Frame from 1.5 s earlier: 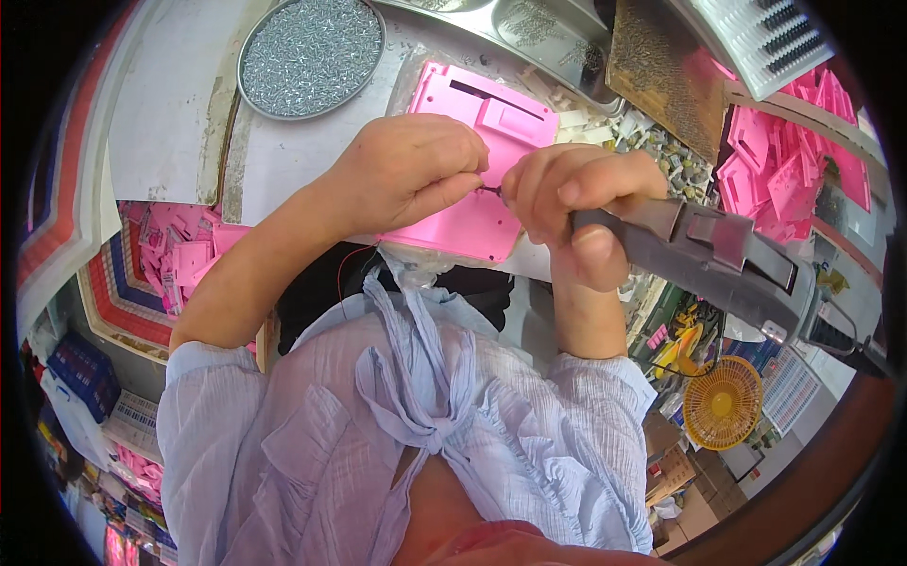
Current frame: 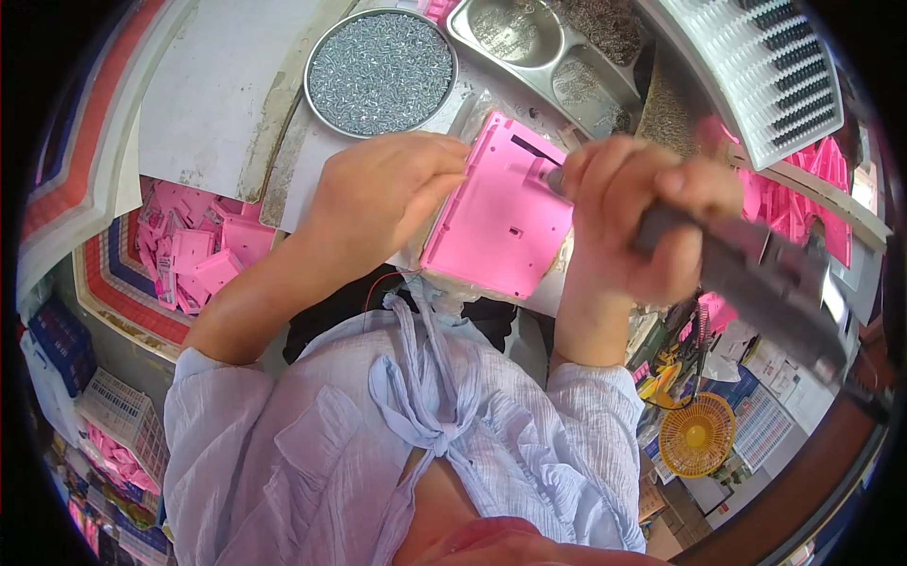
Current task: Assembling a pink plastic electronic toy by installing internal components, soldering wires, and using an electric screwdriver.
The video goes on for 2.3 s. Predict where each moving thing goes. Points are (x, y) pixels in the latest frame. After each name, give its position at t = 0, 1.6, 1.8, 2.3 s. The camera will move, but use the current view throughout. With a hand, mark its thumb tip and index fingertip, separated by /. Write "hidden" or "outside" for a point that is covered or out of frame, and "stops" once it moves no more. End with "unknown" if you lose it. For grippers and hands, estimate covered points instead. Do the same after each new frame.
gray electric screwdriver: (730, 272) (697, 324) (680, 327) (608, 316)
left hand: (453, 205)/(448, 194) (467, 215)/(461, 192) (450, 198)/(444, 178) (380, 70)/(359, 72)
right hand: (684, 255)/(674, 167) (621, 352)/(604, 235) (584, 336)/(581, 234) (435, 253)/(454, 238)

